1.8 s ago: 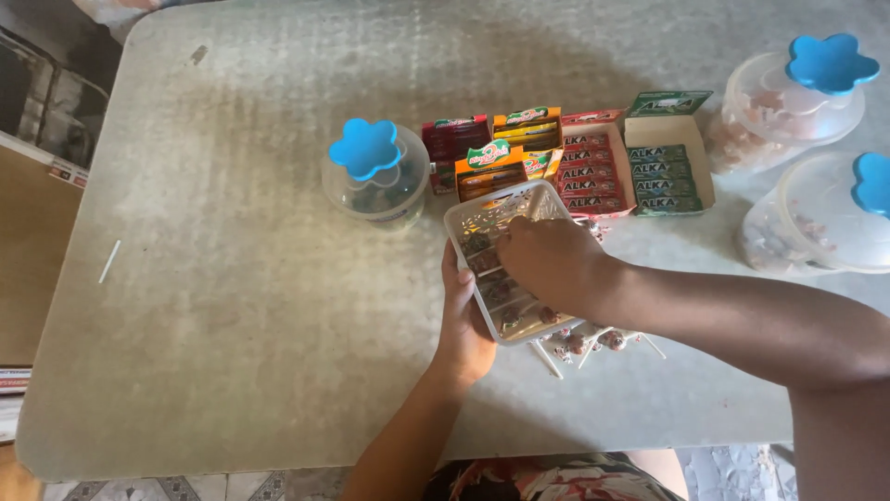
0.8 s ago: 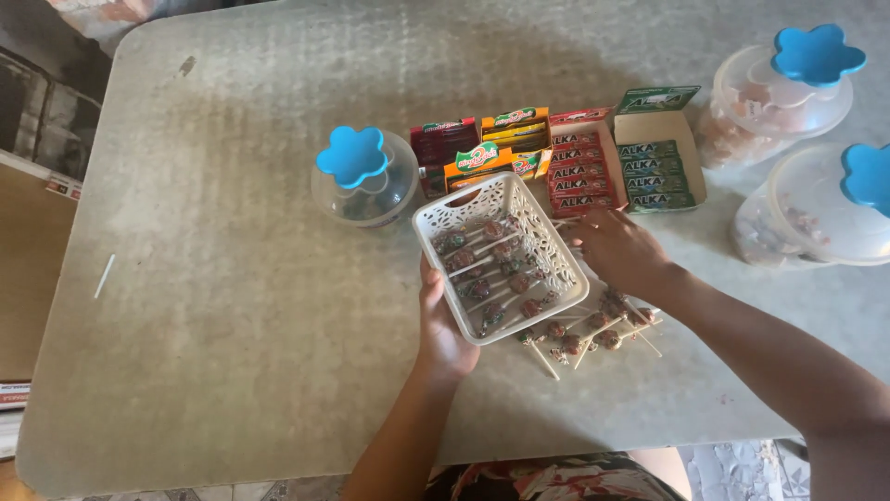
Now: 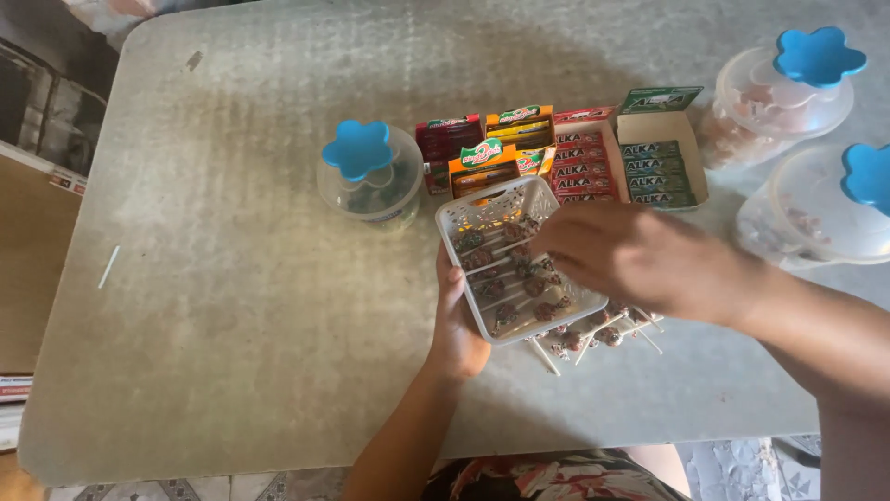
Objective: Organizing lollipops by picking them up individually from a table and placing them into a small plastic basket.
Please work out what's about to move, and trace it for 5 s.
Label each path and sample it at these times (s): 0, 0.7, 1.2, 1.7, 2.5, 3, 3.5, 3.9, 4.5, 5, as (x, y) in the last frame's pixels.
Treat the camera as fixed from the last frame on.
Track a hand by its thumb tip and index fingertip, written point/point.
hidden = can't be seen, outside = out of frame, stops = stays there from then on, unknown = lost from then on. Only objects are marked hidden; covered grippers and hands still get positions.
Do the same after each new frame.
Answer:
white perforated plastic basket: (517, 262) (522, 264) (514, 263) (503, 253) (511, 261) (515, 263) (499, 252) (507, 252) (518, 261) (516, 259)
left hand: (460, 267)/(465, 218) (467, 266)/(456, 238) (453, 263)/(449, 232) (443, 259)/(435, 223) (461, 256)/(444, 221) (465, 259)/(452, 225) (434, 263)/(431, 227) (445, 256)/(438, 220) (460, 257)/(451, 222) (457, 263)/(453, 232)
right hand: (552, 264)/(534, 252) (498, 292)/(485, 272) (502, 241)/(486, 236) (601, 290)/(607, 271) (544, 269)/(530, 259) (544, 275)/(528, 265) (628, 318)/(604, 283) (625, 293)/(600, 268) (500, 304)/(485, 302) (495, 297)/(481, 302)

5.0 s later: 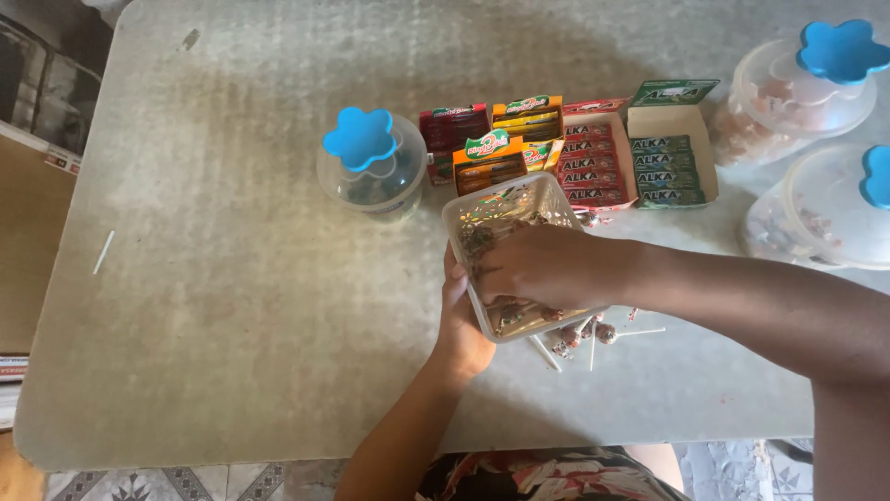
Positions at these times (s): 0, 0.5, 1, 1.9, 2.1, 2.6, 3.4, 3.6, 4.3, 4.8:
white perforated plastic basket: (520, 256) (508, 249) (515, 253) (520, 257) (522, 261) (516, 256) (527, 262) (534, 268) (531, 269) (543, 273)
red wrapped lollipop: hidden hidden hidden hidden hidden hidden (644, 234) (534, 306) (516, 317) (541, 328)
left hand: (460, 260)/(456, 226) (442, 252)/(437, 218) (453, 254)/(443, 215) (468, 260)/(451, 218) (471, 267)/(454, 227) (456, 257)/(449, 220) (470, 279)/(458, 222) (481, 286)/(465, 222) (472, 276)/(460, 226) (481, 282)/(485, 232)
right hand: (498, 296)/(484, 300) (573, 360)/(571, 330) (578, 331)/(560, 316) (544, 316)/(545, 299) (541, 310)/(543, 301) (579, 269)/(555, 279) (646, 244)/(650, 213) (572, 318)/(555, 300) (522, 319)/(501, 308) (652, 276)/(615, 210)

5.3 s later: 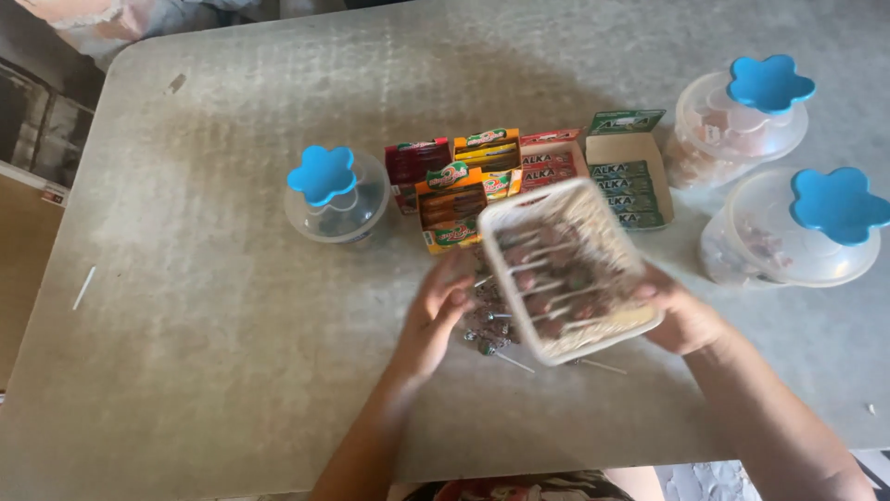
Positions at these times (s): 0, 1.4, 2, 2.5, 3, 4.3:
white perforated plastic basket: (570, 271) (610, 241) (570, 267) (574, 277) (571, 263) (571, 263)
red wrapped lollipop: hidden (481, 275) (546, 247) hidden hidden hidden
green wrapped lollipop: (498, 352) (498, 352) (498, 352) (498, 352) (498, 352) (498, 381)
left hand: (460, 294)/(454, 250) (471, 285)/(481, 271) (537, 283)/(540, 279) (578, 216)/(584, 219) (501, 244)/(514, 244) (497, 385)/(501, 381)
right hand: (641, 309)/(594, 264) (676, 273)/(622, 217) (633, 292)/(592, 238) (628, 298)/(586, 246) (634, 290)/(592, 241) (635, 290)/(589, 246)

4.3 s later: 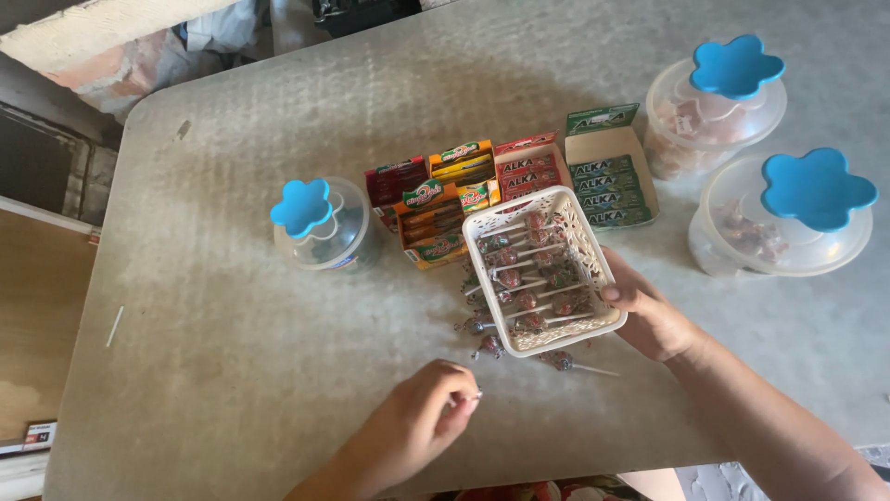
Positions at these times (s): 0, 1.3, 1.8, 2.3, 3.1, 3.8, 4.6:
white perforated plastic basket: (544, 271) (540, 286) (545, 269) (543, 280) (548, 275) (561, 251) (544, 251)
green wrapped lollipop: (467, 398) hidden (516, 236) hidden hidden hidden hidden
red wrapped lollipop: hidden hidden (496, 349) (496, 349) (496, 349) (495, 342) (495, 409)
left hand: (469, 402)/(470, 398) (525, 243)/(520, 255) (461, 252)/(465, 244) (506, 240)/(514, 249) (504, 254)/(508, 257) (486, 354)/(498, 348) (491, 428)/(506, 401)
right hand: (605, 296)/(565, 252) (589, 303)/(547, 261) (607, 296)/(565, 246) (595, 300)/(558, 252) (598, 300)/(558, 253) (618, 276)/(580, 242) (602, 277)/(571, 256)

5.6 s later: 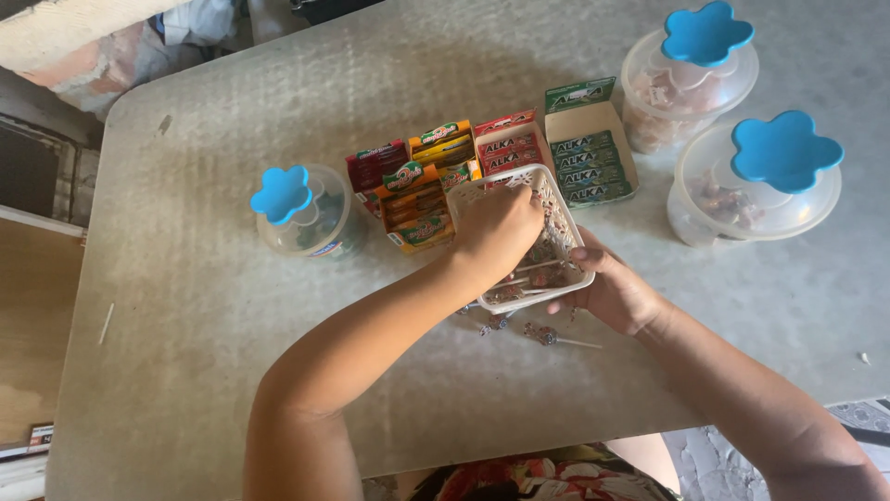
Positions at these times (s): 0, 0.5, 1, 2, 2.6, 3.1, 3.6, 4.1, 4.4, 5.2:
white perforated plastic basket: (521, 238) (524, 237) (530, 234) (520, 241) (531, 225) (528, 227) (526, 229) (525, 232) (525, 234) (540, 216)
blue wrapped lollipop: (461, 307) (461, 307) (461, 307) hidden (466, 308) (463, 351) (510, 274) hidden hidden hidden
left hand: (518, 212)/(519, 217) (488, 302)/(483, 289) (499, 335)/(496, 331) (495, 230)/(496, 245) (458, 325)/(464, 306) (450, 365)/(462, 347) (506, 264)/(546, 264) (544, 240)/(559, 245) (549, 237)/(558, 242) (463, 305)/(473, 299)
right hand: (572, 257)/(543, 225) (581, 252)/(545, 226) (585, 247)/(555, 216) (571, 256)/(543, 228) (592, 250)/(556, 224) (587, 251)/(557, 221) (577, 249)/(550, 224) (578, 250)/(548, 226) (576, 248)/(547, 224) (598, 247)/(565, 218)

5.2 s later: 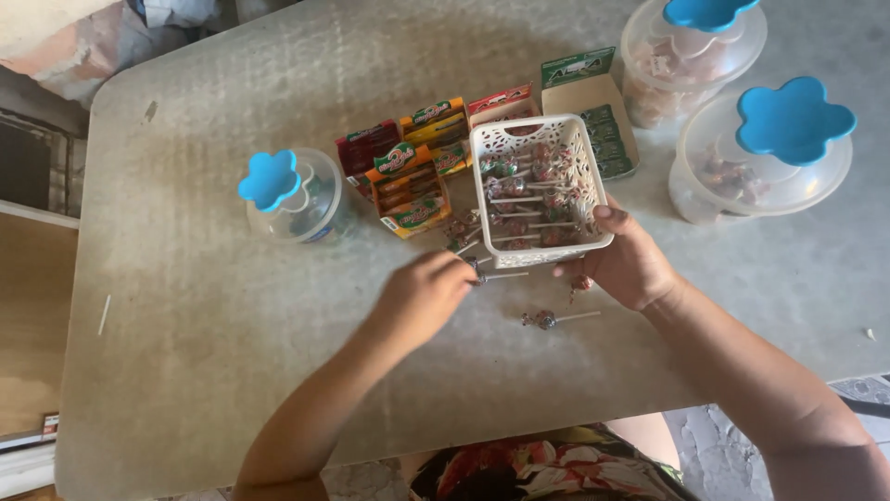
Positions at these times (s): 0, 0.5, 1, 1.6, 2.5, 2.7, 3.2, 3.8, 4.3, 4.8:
white perforated plastic basket: (540, 191) (534, 197) (526, 206) stops
dark green wrapped lollipop: (487, 277) (503, 311) hidden hidden hidden hidden hidden hidden hidden hidden
left hand: (461, 285)/(470, 278) (485, 309)/(484, 319) (502, 218)/(505, 237) (514, 212)/(518, 225) (516, 195)/(521, 206) (536, 195)/(553, 184) (532, 204)/(551, 195) (522, 209)/(546, 192) (529, 207)/(546, 204) (527, 205)/(531, 216)
right hand: (599, 223)/(566, 193) (588, 215)/(564, 193) (576, 228)/(551, 196) stops

